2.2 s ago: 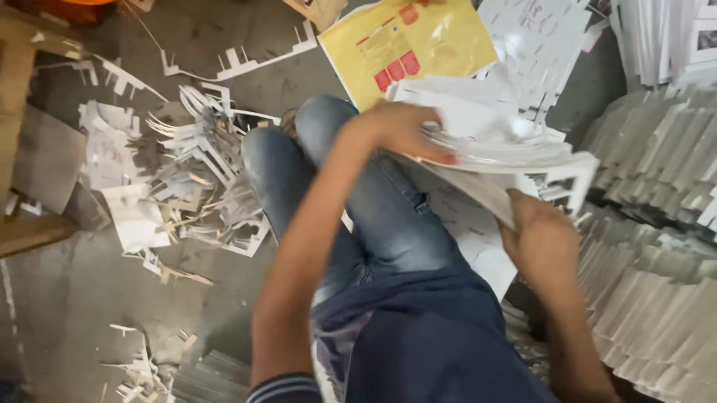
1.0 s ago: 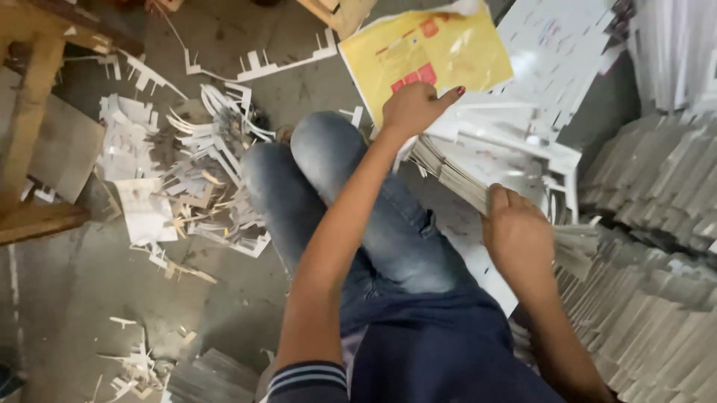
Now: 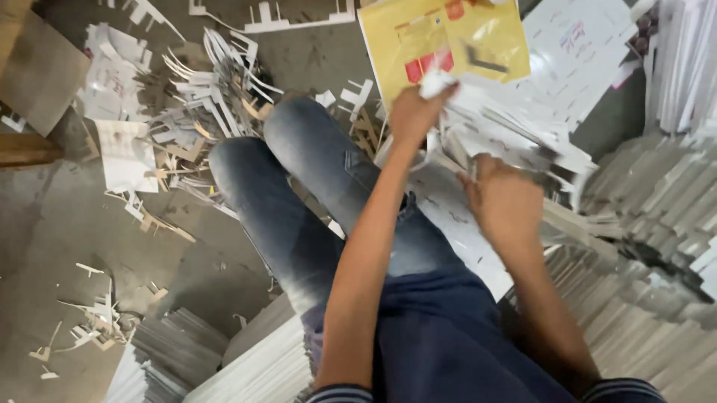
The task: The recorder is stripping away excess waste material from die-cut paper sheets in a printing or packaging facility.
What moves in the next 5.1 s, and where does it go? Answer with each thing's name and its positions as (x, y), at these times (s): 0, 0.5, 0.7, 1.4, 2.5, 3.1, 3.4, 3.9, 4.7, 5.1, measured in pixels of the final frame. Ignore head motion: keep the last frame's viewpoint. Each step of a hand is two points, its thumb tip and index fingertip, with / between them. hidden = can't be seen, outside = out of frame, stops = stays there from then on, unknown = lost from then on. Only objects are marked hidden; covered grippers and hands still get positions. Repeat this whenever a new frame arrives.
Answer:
stack of printed die-cut box blanks: (482, 201) (486, 191) (492, 191) (484, 194) (500, 208) (492, 192) (516, 180) (493, 203) (497, 179) (486, 170)
bundle of die-cut sheets with waste borders: (510, 129) (514, 104) (500, 95) (442, 110) (482, 123) (430, 116) (459, 116) (478, 141) (431, 125) (423, 114)
left hand: (452, 86)/(433, 106) (431, 88)/(420, 81) (428, 124)/(424, 113) (437, 144)/(426, 149) (412, 126)/(401, 123) (419, 170)/(408, 170) (411, 169)/(400, 168) (407, 161)/(394, 156) (419, 162)/(410, 165) (415, 163)/(406, 167)
right hand: (462, 186)/(480, 173) (483, 149)/(501, 129) (482, 141)/(503, 118) (485, 142)/(488, 115) (453, 217)/(449, 201) (431, 189)/(431, 166) (430, 205)/(434, 201) (435, 223)/(427, 201) (422, 207)/(430, 179) (453, 136)/(455, 114)

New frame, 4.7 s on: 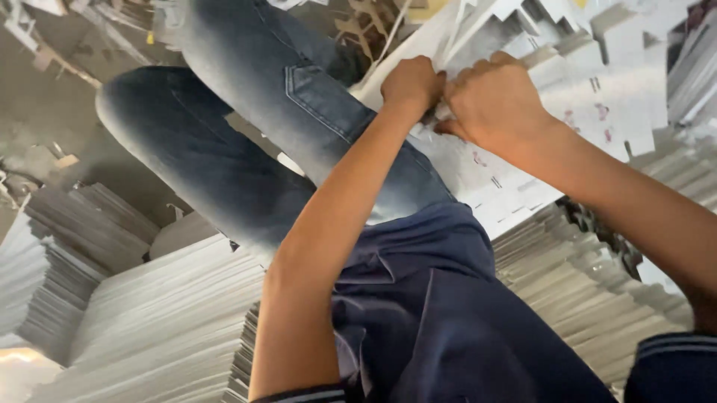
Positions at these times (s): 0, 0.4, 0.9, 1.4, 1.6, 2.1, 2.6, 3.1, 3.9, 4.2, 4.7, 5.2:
stack of printed die-cut box blanks: (549, 123) (531, 110) (523, 132) (526, 137) (514, 147) (566, 193) (521, 171) (573, 154) (478, 126) (471, 126) (556, 159) (531, 162)
bundle of die-cut sheets with waste borders: (470, 34) (462, 15) (478, 20) (546, 12) (566, 72) stops
left hand: (444, 78)/(428, 79) (436, 77)/(422, 81) (435, 83)/(420, 82) (426, 80)/(418, 46) (429, 35)/outside (506, 184)/(550, 149) (512, 144)/(534, 116) (523, 130)/(535, 103) outside outside/(465, 11) (612, 112)/outside (520, 210)/(545, 205)
right hand: (443, 135)/(466, 101) (509, 53)/(516, 23) (600, 46)/(593, 42) (593, 159)/(636, 144) (561, 193)/(595, 178) (600, 259)/(625, 202) (539, 210)/(533, 197) (645, 217)/(663, 163) (496, 231)/(521, 213) (487, 217)/(515, 203) (536, 218)/(554, 217) (518, 248)/(512, 235)

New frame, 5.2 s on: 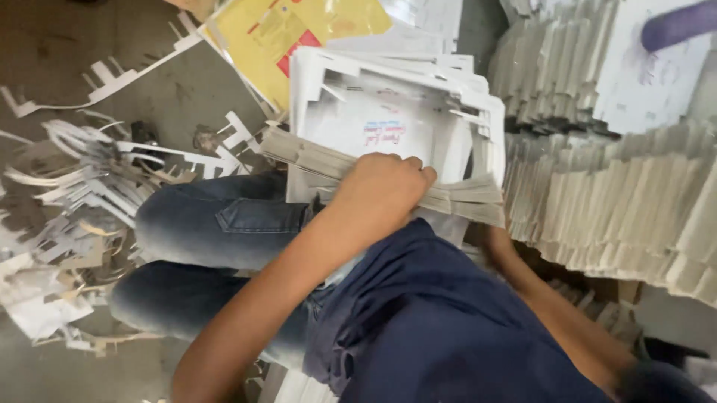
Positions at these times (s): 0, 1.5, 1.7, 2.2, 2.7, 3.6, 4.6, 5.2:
stack of printed die-cut box blanks: (381, 177) (386, 233) (388, 229) (400, 152) (394, 136) (401, 122) (397, 125) (413, 143)
bundle of die-cut sheets with waste borders: (392, 112) (408, 119) (397, 120) (398, 104) (391, 75) (443, 217) (427, 233) (400, 215)
left hand: (406, 208)/(415, 193) (394, 287)/(408, 255) (388, 280)/(406, 250) (387, 170)/(406, 139) (397, 149)/(405, 143) (420, 78)/(429, 55) (415, 167)/(425, 162) (424, 173)/(428, 170)
right hand: (489, 203)/(481, 196) (448, 169)/(436, 196) (437, 175)/(427, 194) (437, 210)/(442, 202) (411, 156)/(415, 168) (461, 172)/(443, 185) (452, 171)/(441, 188) (436, 163)/(418, 182)

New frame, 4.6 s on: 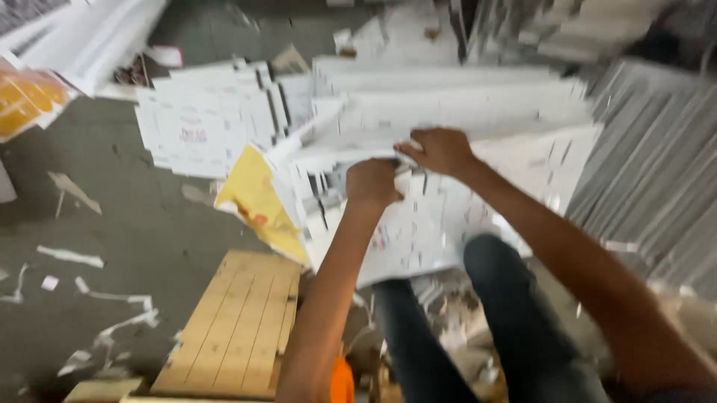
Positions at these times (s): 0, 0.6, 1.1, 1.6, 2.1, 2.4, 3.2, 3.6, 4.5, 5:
stack of printed die-cut box blanks: (364, 229) (390, 272) (389, 274) (391, 267) (365, 234) (375, 240) (389, 260) (344, 297) (357, 311) (346, 201)
bundle of die-cut sheets with waste borders: (470, 196) (447, 205) (458, 214) (454, 190) (463, 202) (466, 189) (431, 203) stops
left hand: (399, 198)/(391, 176) (415, 262)/(411, 257) (420, 264)/(415, 254) (411, 245)/(406, 239) (442, 230)/(413, 198) (423, 213)/(415, 207) (409, 277)/(408, 266) (343, 314)/(338, 298) (288, 359)/(262, 343) (250, 315)/(255, 297)
right hand: (399, 151)/(416, 146) (390, 160)/(411, 169) (417, 215)/(426, 182) (394, 181)/(406, 169) (420, 198)/(415, 180) (410, 189)/(408, 167) (466, 253)/(480, 214) (418, 278)/(399, 254) (362, 330)/(349, 315) (289, 264)/(290, 218)

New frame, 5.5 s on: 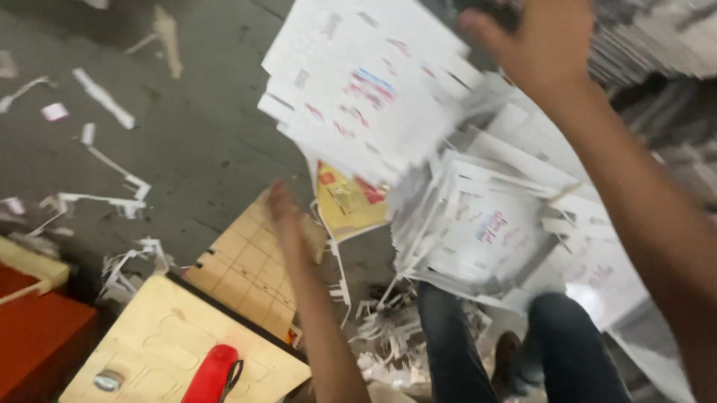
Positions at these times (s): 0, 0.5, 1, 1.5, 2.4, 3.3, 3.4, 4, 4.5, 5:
stack of printed die-cut box blanks: (400, 141) (366, 61) stops
bundle of die-cut sheets with waste borders: (538, 241) (538, 241) (533, 246) (530, 250) (578, 242) (647, 320) (659, 334) (642, 321) (663, 315) (652, 330)
left hand: (287, 196)/(282, 187) (481, 324)/(488, 319) (502, 305)/(490, 288) (498, 314)/(493, 313) (429, 303)/(436, 295) (551, 374)/(520, 352) outside (637, 378)/(657, 360) (645, 368)/(650, 357) (638, 379)/(649, 364)

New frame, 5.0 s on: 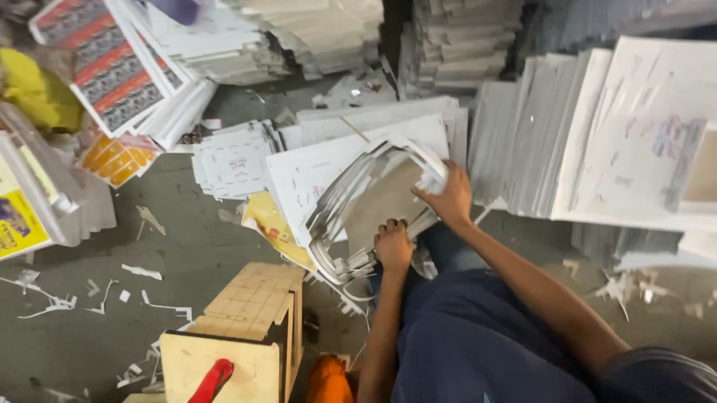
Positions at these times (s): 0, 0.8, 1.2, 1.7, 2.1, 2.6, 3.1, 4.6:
bundle of die-cut sheets with waste borders: (375, 207) (358, 167) (392, 166) (386, 157) (377, 159) (384, 155) (361, 170) (349, 170)
left hand: (407, 238)/(404, 225) (386, 207)/(383, 191) (397, 215)/(385, 190) (404, 202)/(403, 189) (399, 210)/(397, 195) (380, 203)/(380, 191) (328, 213)/(329, 206) (319, 224)/(309, 223)
right hand: (416, 193)/(448, 161) (408, 134)/(425, 140) (464, 115)/(462, 112) (463, 87)/(493, 59) (403, 227)/(397, 194) (393, 195)/(383, 178) (388, 197)/(377, 185) (384, 188)/(374, 184)

